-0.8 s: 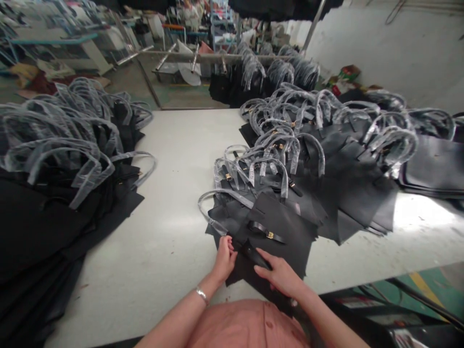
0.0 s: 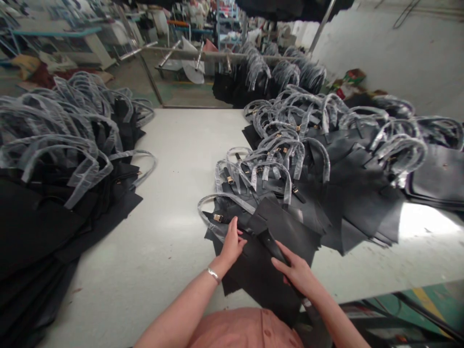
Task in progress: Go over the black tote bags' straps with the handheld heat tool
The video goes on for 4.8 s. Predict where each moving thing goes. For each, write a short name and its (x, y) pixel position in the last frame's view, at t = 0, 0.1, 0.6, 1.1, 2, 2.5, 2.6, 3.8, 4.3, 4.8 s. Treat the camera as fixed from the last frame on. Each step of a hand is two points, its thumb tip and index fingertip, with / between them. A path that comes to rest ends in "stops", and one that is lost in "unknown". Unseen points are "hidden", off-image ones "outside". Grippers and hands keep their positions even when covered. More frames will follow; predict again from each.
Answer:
black handheld heat tool with hose: (278, 253) (272, 254) (264, 244) (283, 240) (304, 244) (326, 281) (323, 281) (327, 276) (344, 288) (352, 312)
black tote bag with wrapped handle: (267, 259) (267, 260) (266, 257) (263, 257) (263, 256) (171, 249) (169, 242) stops
left hand: (244, 240)/(237, 217) (244, 240)/(238, 217) (243, 241)/(238, 217) (249, 239)/(253, 227) (238, 228)/(238, 228) (190, 212)/(187, 206) (224, 224)/(226, 216) (270, 262)/(279, 250) (279, 259)/(283, 256) (305, 270)/(299, 269)
right hand: (274, 258)/(274, 242) (267, 256)/(266, 240) (263, 250)/(260, 236) (277, 237)/(276, 227) (304, 249)/(300, 234) (324, 280)/(321, 267) (320, 278)/(317, 267) (320, 269)/(314, 262) (342, 287)/(339, 274) (351, 312)/(350, 302)

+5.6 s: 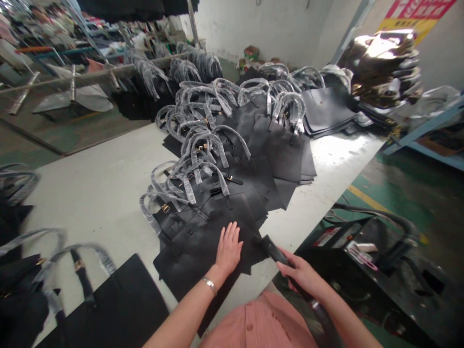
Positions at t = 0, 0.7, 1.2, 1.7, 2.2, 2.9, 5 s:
black handheld heat tool with hose: (280, 259) (268, 235) (243, 213) (232, 212) (231, 206) (243, 207) (173, 256)
left hand: (240, 240)/(241, 228) (243, 247)/(243, 232) (237, 252)/(237, 237) (237, 253)/(236, 236) (238, 252)/(236, 236) (237, 253)/(235, 237) (210, 271)/(214, 270)
right hand: (276, 262)/(273, 247) (263, 236)/(264, 224) (232, 211)/(232, 204) (224, 211)/(224, 205) (225, 206)/(229, 196) (236, 210)/(240, 200) (166, 267)/(177, 245)

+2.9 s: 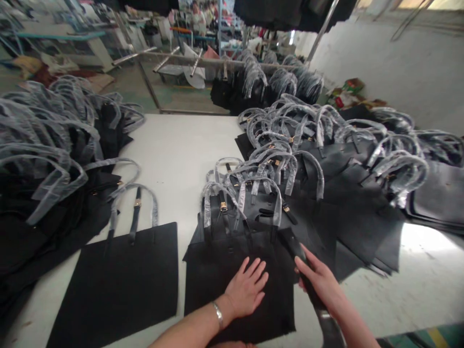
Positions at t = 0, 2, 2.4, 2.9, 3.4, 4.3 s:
black handheld heat tool with hose: (299, 256) (211, 256) (206, 284) (201, 283) (201, 284) (197, 278)
left hand: (265, 297)/(269, 276) (230, 293)/(233, 295) (189, 263)/(191, 261) (191, 252)/(190, 251) (193, 248)/(189, 248) (186, 304)/(193, 297)
right hand: (292, 256)/(294, 243) (204, 265)/(216, 245) (199, 294)/(208, 272) (194, 290)/(204, 270) (194, 290)/(204, 271) (187, 279)/(199, 264)

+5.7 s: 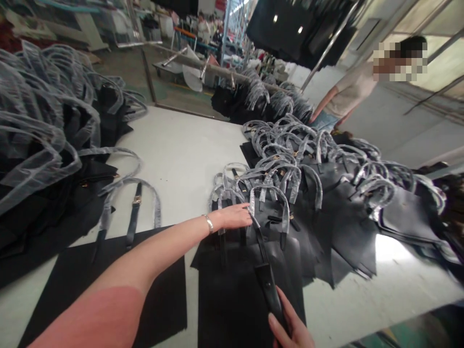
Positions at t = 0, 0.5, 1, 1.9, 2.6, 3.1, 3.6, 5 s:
black handheld heat tool with hose: (273, 298) (255, 294) (252, 298) (257, 307) outside outside outside (265, 273)
black tote bag with wrapped handle: (248, 295) (250, 308) (241, 280) (245, 316) (240, 308) (233, 310) hidden (112, 302)
left hand: (243, 224)/(243, 228) (231, 258)/(230, 264) (232, 271)/(233, 271) (234, 289)/(237, 276) (217, 264)/(215, 262) (224, 266)/(216, 260) unknown
right hand: (269, 312)/(275, 288) (258, 312)/(256, 283) (251, 301)/(250, 269) (255, 313)/(256, 286) outside/(296, 347) outside outside (263, 272)/(265, 257)

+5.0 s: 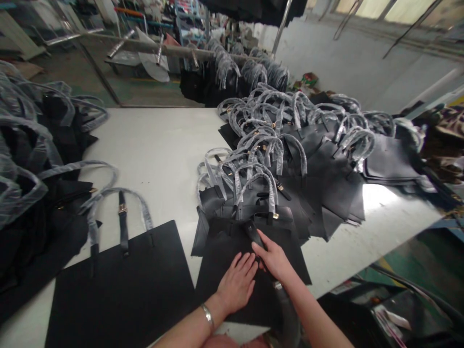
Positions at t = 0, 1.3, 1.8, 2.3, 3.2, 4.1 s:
black handheld heat tool with hose: (260, 245) (222, 224) (276, 249) (288, 257) (292, 235) (232, 236)
black tote bag with wrapped handle: (250, 276) (250, 276) (232, 271) (206, 275) (139, 286) (139, 286)
left hand: (256, 283)/(260, 264) (252, 276)/(258, 264) (235, 236)/(232, 225) unknown
right hand: (256, 244)/(258, 230) (215, 229)/(222, 211) (272, 258)/(278, 240) (286, 262)/(290, 250) (289, 236)/(289, 228) (237, 246)/(236, 234)

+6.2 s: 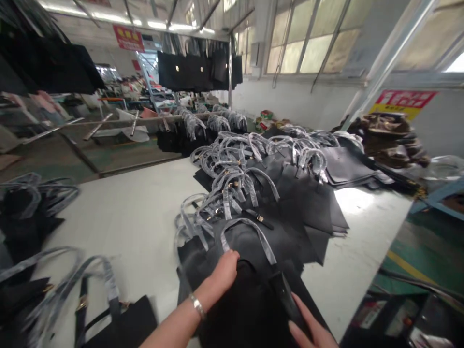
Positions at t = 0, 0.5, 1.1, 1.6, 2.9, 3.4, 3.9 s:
black handheld heat tool with hose: hidden (267, 324) (280, 322) (280, 333) outside outside (267, 346)
black tote bag with wrapped handle: (246, 309) outside outside outside hidden outside outside
left hand: (235, 265)/(242, 262) (243, 307)/(246, 301) (250, 316)/(249, 314) (254, 315)/(254, 308) unknown

